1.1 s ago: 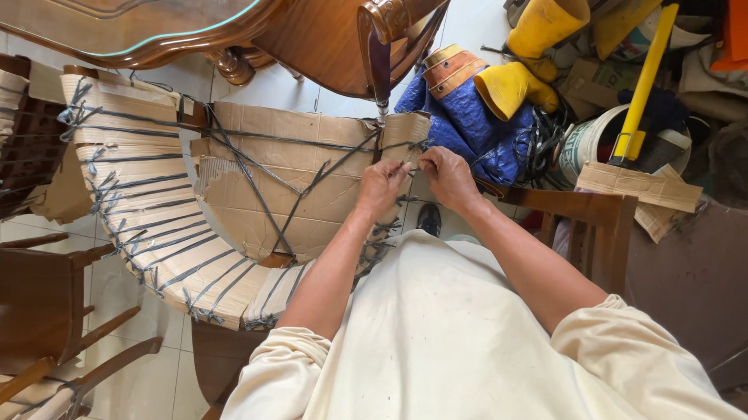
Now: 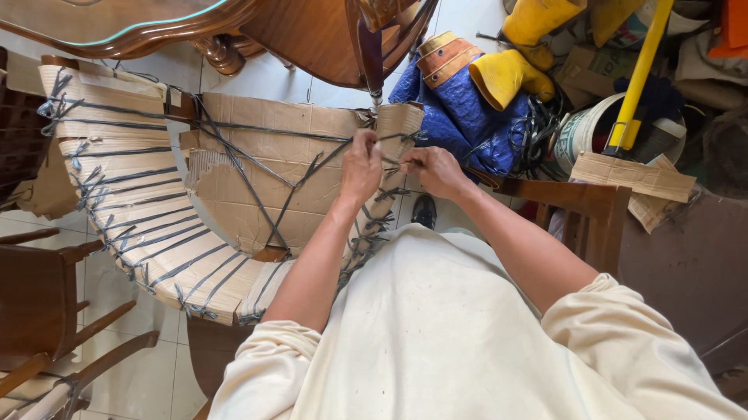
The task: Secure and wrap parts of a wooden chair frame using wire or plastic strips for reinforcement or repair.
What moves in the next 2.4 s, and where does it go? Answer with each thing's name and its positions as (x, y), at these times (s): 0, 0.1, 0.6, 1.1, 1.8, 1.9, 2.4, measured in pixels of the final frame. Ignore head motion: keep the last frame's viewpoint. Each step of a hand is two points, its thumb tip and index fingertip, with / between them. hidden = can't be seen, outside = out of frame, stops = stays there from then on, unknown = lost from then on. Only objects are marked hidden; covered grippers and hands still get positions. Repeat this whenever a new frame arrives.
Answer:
left hand: (377, 145)/(376, 138) (387, 158)/(385, 155) (389, 174)/(384, 177) (386, 175)/(385, 180) (404, 170)/(405, 167) (404, 169)/(404, 167) (399, 164)/(400, 162)
right hand: (406, 162)/(401, 166) (406, 164)/(401, 167) (405, 168)/(404, 167) (424, 172)/(424, 174) (416, 155)/(408, 153) (420, 149)/(410, 140) (410, 163)/(406, 166)

